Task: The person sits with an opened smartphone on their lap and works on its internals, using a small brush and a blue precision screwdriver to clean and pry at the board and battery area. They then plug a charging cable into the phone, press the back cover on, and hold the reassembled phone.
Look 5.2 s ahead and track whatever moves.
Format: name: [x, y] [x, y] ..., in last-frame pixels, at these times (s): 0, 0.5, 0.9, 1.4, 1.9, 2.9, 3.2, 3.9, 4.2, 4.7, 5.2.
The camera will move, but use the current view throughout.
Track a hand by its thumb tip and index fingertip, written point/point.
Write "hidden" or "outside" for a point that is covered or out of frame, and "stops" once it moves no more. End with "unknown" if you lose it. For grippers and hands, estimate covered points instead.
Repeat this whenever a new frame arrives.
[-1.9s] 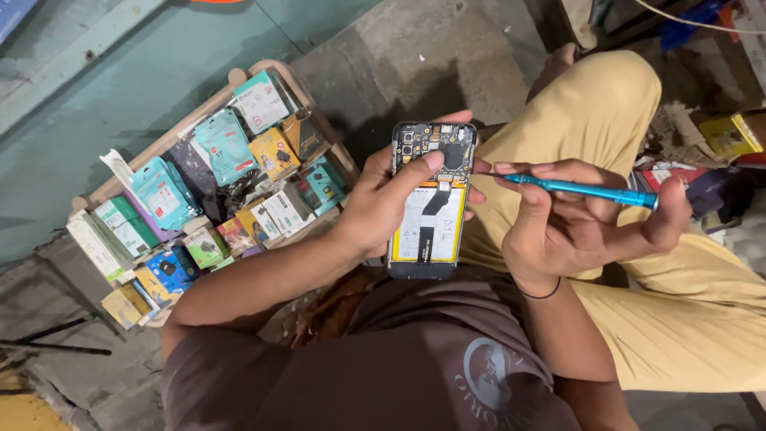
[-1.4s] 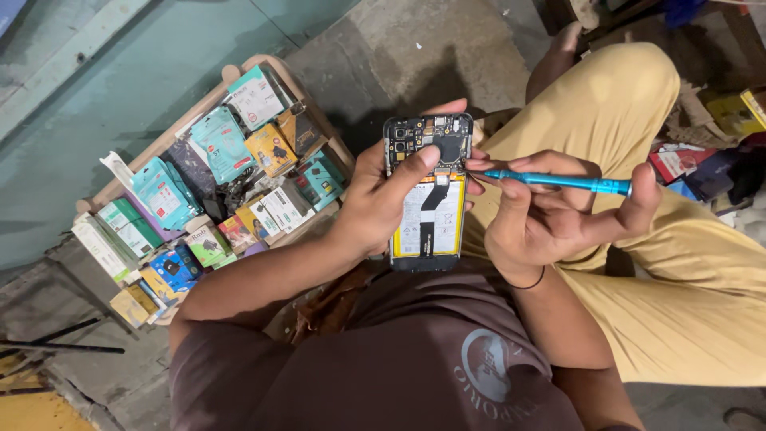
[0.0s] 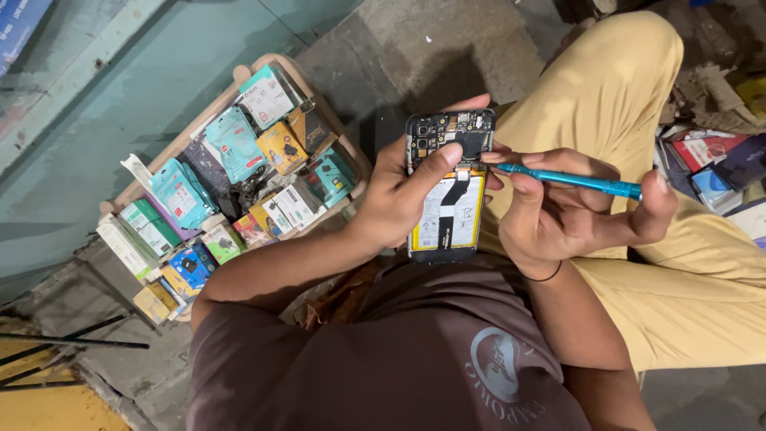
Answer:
blue precision screwdriver: [558, 177] [557, 177] [557, 176] [554, 184] [552, 186] [556, 185] [556, 184] [549, 190] [547, 190] [543, 190] [541, 187]
right hand: [527, 161]/[657, 184] [528, 162]/[649, 183] [528, 162]/[650, 183] [525, 168]/[643, 191] [524, 170]/[642, 194] [529, 170]/[648, 193] [531, 171]/[653, 191] [522, 175]/[640, 200] [521, 174]/[640, 196] [519, 175]/[628, 203] [514, 170]/[625, 195]

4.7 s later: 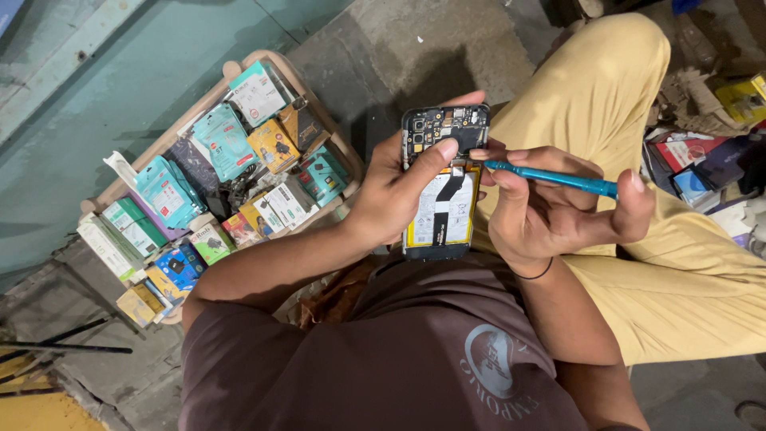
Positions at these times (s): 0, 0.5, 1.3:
right hand: [514, 160]/[626, 182] [509, 156]/[623, 173] [501, 153]/[613, 171]

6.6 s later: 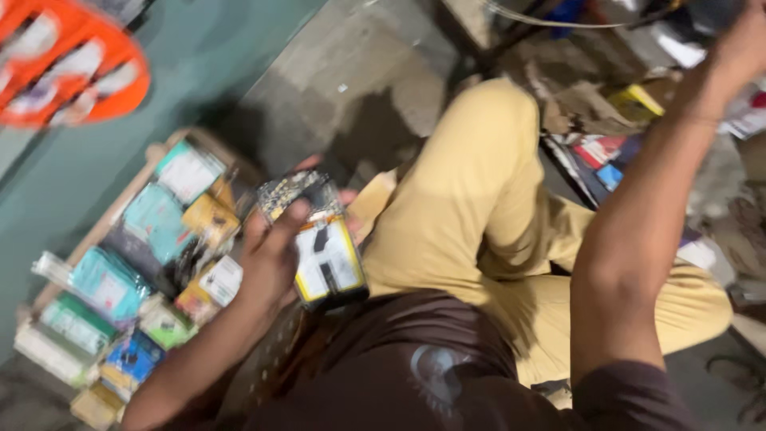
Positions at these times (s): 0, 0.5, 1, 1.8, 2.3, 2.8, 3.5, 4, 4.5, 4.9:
opened smartphone with exposed board and battery: [316, 239] [317, 268] [318, 286] [322, 293] stops
blue precision screwdriver: hidden [485, 243] [412, 272] [400, 316] [377, 322] [375, 326] [376, 325] [377, 323] [383, 307] [359, 317]
left hand: [301, 206]/[313, 162] [299, 234]/[320, 177] [308, 254]/[325, 197] [312, 258]/[329, 202] [311, 263]/[329, 205] [311, 266]/[328, 209] [312, 264]/[329, 207] [313, 263]/[330, 206] [318, 259]/[330, 213] [319, 264]/[331, 222]

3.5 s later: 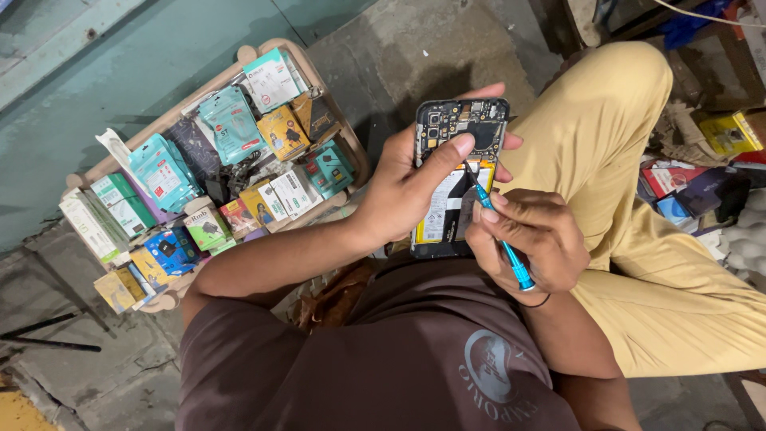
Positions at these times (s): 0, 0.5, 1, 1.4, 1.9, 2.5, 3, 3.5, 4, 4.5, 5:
blue precision screwdriver: [498, 225] [497, 224] [517, 204] [495, 205] [494, 202] [501, 200] stops
left hand: [465, 137]/[494, 88] [466, 138]/[495, 88] [468, 137]/[491, 96] [467, 143]/[491, 104] stops
right hand: [472, 208]/[490, 214] [474, 209]/[492, 215] [491, 182]/[512, 185] [473, 180]/[490, 181] [473, 176]/[490, 175] [481, 173]/[498, 175] stops

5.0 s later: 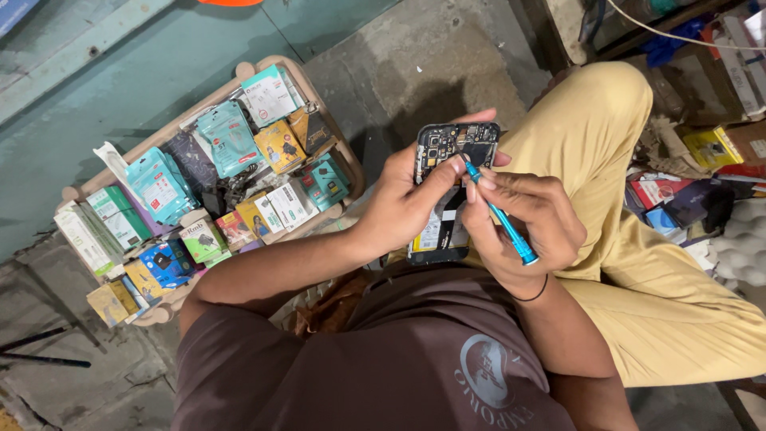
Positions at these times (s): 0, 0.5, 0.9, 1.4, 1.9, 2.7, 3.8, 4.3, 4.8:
blue precision screwdriver: [496, 208] [563, 157] [571, 176] [583, 184] [576, 194] [571, 209] [575, 220] [571, 220] [590, 204]
right hand: [475, 186]/[492, 184] [538, 175]/[555, 148] [523, 188]/[554, 181] [520, 193]/[565, 195] [518, 199]/[559, 205] [516, 207]/[549, 212] [513, 230]/[545, 239] [507, 221]/[544, 237] [508, 219]/[565, 218]

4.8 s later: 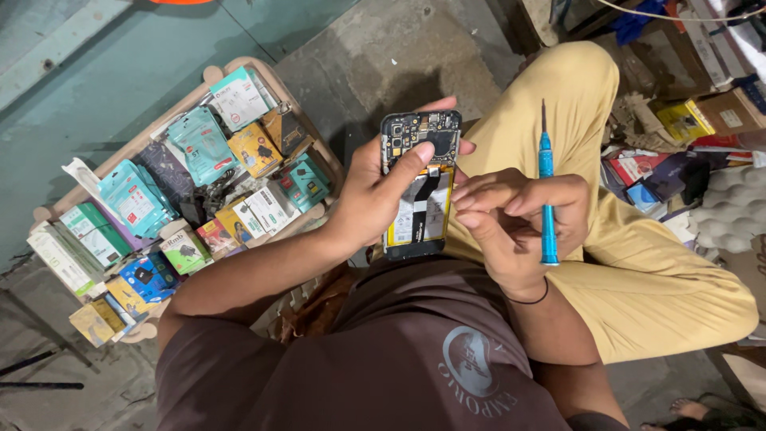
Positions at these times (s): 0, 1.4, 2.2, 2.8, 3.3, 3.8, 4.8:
blue precision screwdriver: [547, 183] [548, 153] [564, 159] [583, 158] [590, 160] [589, 152] [577, 152]
left hand: [428, 146]/[447, 102] [427, 144]/[448, 100] [435, 148]/[461, 109] [441, 163]/[468, 128] [438, 160]/[463, 119] [437, 154]/[461, 113] [429, 146]/[455, 102]
right hand: [470, 206]/[524, 200] [478, 189]/[527, 193] [489, 172]/[537, 190] [490, 167]/[540, 175] [490, 173]/[545, 183] [501, 157]/[547, 163] [502, 174]/[549, 187]

